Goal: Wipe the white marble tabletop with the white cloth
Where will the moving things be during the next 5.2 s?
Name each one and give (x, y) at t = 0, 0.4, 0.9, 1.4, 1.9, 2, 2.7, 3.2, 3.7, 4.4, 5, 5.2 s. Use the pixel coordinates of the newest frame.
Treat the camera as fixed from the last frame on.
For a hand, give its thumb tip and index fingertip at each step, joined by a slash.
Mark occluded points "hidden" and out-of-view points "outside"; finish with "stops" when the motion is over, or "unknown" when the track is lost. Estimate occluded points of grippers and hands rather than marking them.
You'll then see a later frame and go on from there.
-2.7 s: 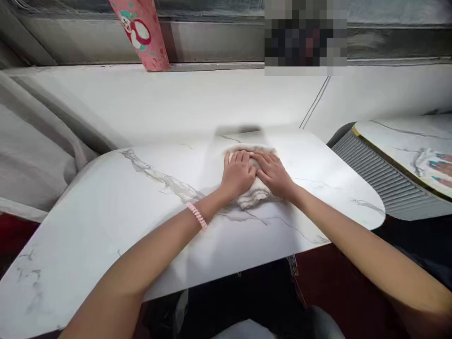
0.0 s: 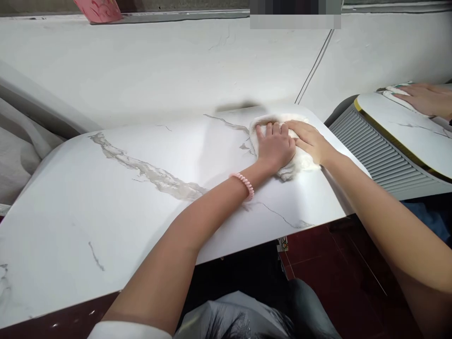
white folded cloth: (286, 147) (285, 124) (296, 122) (320, 144) (333, 180) (333, 181) (301, 139) (283, 119) (282, 135) (298, 196) (243, 165) (232, 137)
left hand: (287, 136)/(285, 127) (287, 114)/(288, 108) (297, 113)/(295, 107) (323, 134)/(318, 127) (346, 176)/(339, 160) (346, 176)/(339, 161) (301, 131)/(303, 122) (286, 108)/(286, 105) (286, 123)/(283, 116) (305, 191)/(297, 169) (242, 153)/(245, 145) (230, 128)/(232, 125)
right hand: (291, 138)/(281, 126) (290, 114)/(281, 108) (299, 114)/(291, 106) (326, 137)/(316, 124) (348, 179)/(339, 159) (347, 180)/(338, 160) (307, 131)/(299, 121) (289, 110)/(282, 103) (290, 125)/(280, 115) (307, 189)/(297, 167) (249, 155)/(241, 143) (235, 128)/(229, 121)

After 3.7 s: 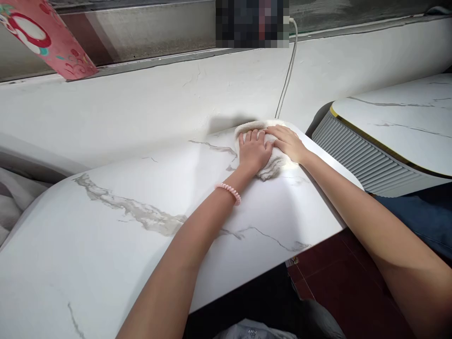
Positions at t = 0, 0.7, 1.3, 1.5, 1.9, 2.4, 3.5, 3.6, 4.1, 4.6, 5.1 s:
white folded cloth: (267, 151) (290, 215) (232, 188) (218, 160) (213, 148) (211, 152) (184, 276) (178, 277) (160, 198) (158, 164) (154, 169)
left hand: (268, 140)/(265, 133) (295, 209)/(285, 186) (228, 177)/(231, 167) (214, 152)/(217, 148) (206, 139)/(210, 134) (203, 144)/(207, 139) (180, 265)/(190, 233) (173, 262)/(183, 231) (154, 190)/(161, 177) (151, 157)/(157, 150) (145, 162)/(152, 154)
right hand: (272, 140)/(262, 131) (297, 207)/(284, 185) (235, 178)/(226, 167) (219, 152)/(213, 145) (213, 137)/(207, 132) (210, 146)/(205, 136) (187, 276)/(179, 237) (178, 276)/(172, 237) (159, 196)/(156, 179) (154, 160)/(152, 149) (151, 164)/(150, 153)

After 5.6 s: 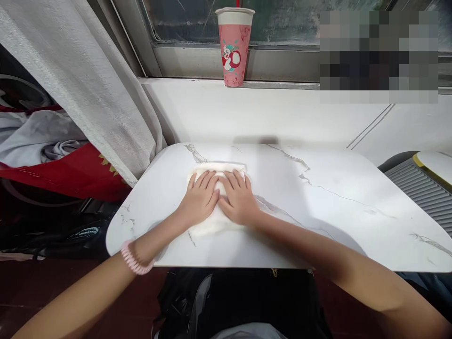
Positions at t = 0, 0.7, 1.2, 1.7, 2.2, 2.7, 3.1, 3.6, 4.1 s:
white folded cloth: (218, 198) (173, 205) (181, 161) (177, 159) (157, 197) (148, 243) (170, 207) (207, 157) (212, 167)
left hand: (216, 190)/(219, 180) (175, 196)/(180, 184) (182, 155)/(188, 151) (177, 153)/(183, 148) (159, 191)/(165, 180) (148, 233)/(154, 211) (173, 199)/(178, 187) (207, 145)/(208, 144) (212, 160)/(214, 153)
right hand: (221, 196)/(218, 179) (175, 203)/(177, 183) (181, 160)/(185, 148) (178, 158)/(180, 146) (159, 197)/(162, 179) (152, 240)/(149, 212) (175, 206)/(174, 185) (209, 151)/(206, 143) (214, 164)/(213, 153)

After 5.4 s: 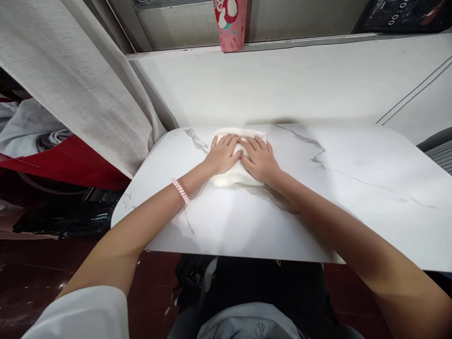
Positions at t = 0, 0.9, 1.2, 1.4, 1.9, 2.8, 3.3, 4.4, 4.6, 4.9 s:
white folded cloth: (240, 157) (249, 141) (254, 157) (259, 181) (285, 222) (275, 137) (280, 140) (325, 216) (320, 186) (307, 146)
left hand: (240, 151)/(242, 142) (249, 132)/(250, 127) (254, 148)/(255, 140) (261, 173)/(259, 161) (289, 216)/(285, 192) (277, 128)/(278, 124) (281, 129)/(283, 125) (333, 206)/(332, 188) (325, 175)/(322, 162) (310, 137)/(310, 132)
right hand: (243, 156)/(240, 142) (253, 136)/(249, 127) (260, 154)/(254, 142) (268, 179)/(258, 162) (294, 221)/(282, 193) (280, 130)/(275, 122) (287, 133)/(282, 124) (341, 212)/(327, 186) (331, 178)/(318, 162) (313, 139)/(306, 132)

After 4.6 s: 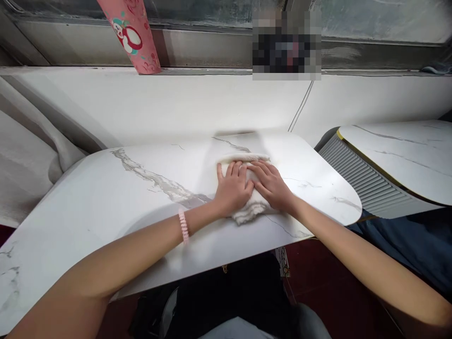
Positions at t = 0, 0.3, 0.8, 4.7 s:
white folded cloth: (249, 188) (239, 155) (238, 149) (278, 205)
left hand: (249, 179)/(248, 167) (238, 148)/(239, 143) (238, 139)/(239, 136) unknown
right hand: (253, 181)/(244, 168) (240, 149)/(236, 143) (238, 135)/(236, 133) (285, 202)/(272, 180)

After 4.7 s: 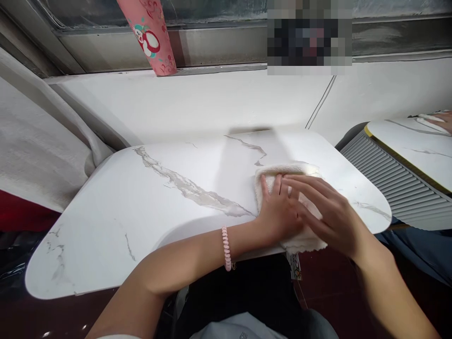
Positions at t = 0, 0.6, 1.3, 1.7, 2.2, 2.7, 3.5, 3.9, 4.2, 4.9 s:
white folded cloth: (291, 207) (282, 165) (297, 151) (337, 193) (355, 201) (312, 154) (297, 140) (303, 152) (307, 162) (310, 204)
right hand: (300, 204)/(286, 180) (279, 151)/(270, 147) (301, 136)/(291, 136) (341, 172)/(324, 165) (357, 182)/(341, 173) (312, 139)/(304, 139) (298, 128)/(292, 127) (303, 138)/(295, 137) (308, 147)/(298, 145) (314, 183)/(298, 176)

